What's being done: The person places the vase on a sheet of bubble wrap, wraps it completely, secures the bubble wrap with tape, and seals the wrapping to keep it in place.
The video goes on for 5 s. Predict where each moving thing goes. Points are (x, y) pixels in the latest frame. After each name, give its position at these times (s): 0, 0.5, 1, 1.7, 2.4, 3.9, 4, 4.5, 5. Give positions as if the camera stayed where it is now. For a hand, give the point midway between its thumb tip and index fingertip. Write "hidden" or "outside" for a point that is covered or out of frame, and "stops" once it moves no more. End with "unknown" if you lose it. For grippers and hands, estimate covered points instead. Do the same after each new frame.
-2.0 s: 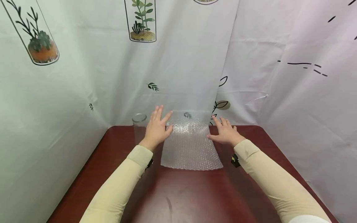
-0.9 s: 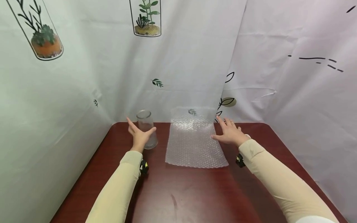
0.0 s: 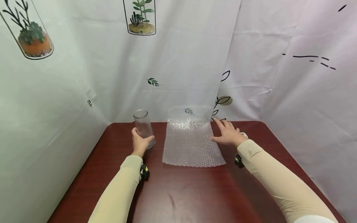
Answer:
clear glass vase: (144, 129) (145, 128) (155, 124) (168, 124) (177, 127) (190, 125) (191, 125) (191, 129) (191, 136)
left hand: (141, 132) (143, 130) (152, 126) (164, 126) (173, 131) (168, 127) (168, 126) (168, 128) (169, 133)
right hand: (211, 129) (210, 126) (205, 120) (190, 109) (173, 110) (209, 112) (210, 113) (209, 121) (209, 130)

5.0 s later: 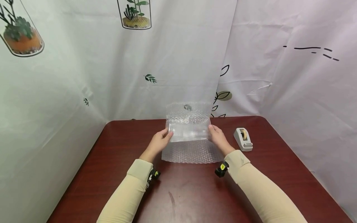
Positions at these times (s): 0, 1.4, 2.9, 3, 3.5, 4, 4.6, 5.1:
clear glass vase: (189, 133) (189, 142) stops
left hand: (167, 130) (168, 140) (172, 141) (172, 141) (171, 140) (172, 140) (173, 142) (173, 142)
right hand: (209, 126) (207, 138) (207, 139) (207, 140) (207, 140) (207, 138) (206, 136) (192, 167)

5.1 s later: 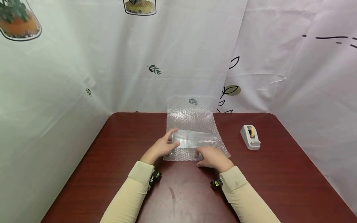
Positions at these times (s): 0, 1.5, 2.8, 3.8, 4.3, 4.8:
right hand: (195, 163) (197, 148) (218, 140) (214, 147) (216, 147) (218, 148)

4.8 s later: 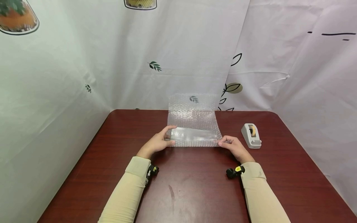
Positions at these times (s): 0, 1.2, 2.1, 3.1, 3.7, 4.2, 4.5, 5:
left hand: (173, 135) (174, 135) (174, 136) (174, 134) (174, 134) (169, 129) (177, 132) (179, 143)
right hand: (218, 146) (221, 144) (223, 145) (221, 128) (179, 143) stops

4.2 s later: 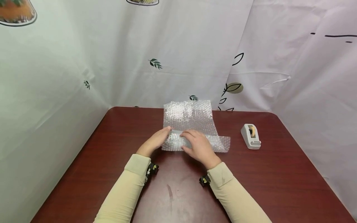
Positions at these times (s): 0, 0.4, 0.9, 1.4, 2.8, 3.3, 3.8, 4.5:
left hand: (168, 127) (176, 131) (178, 142) (177, 141) (176, 142) (175, 144) (175, 145) (175, 140)

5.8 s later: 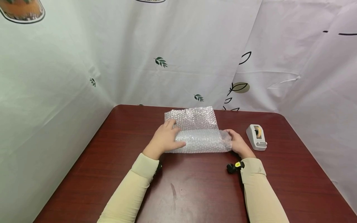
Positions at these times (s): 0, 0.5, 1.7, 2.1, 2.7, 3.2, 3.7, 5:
clear glass vase: (198, 141) (198, 142) (200, 149) (199, 149) (198, 148) stops
sheet of bubble wrap: (195, 133) (195, 133) (200, 137) (198, 138) (195, 139) stops
left hand: (180, 138) (182, 139) (179, 143) (178, 146) stops

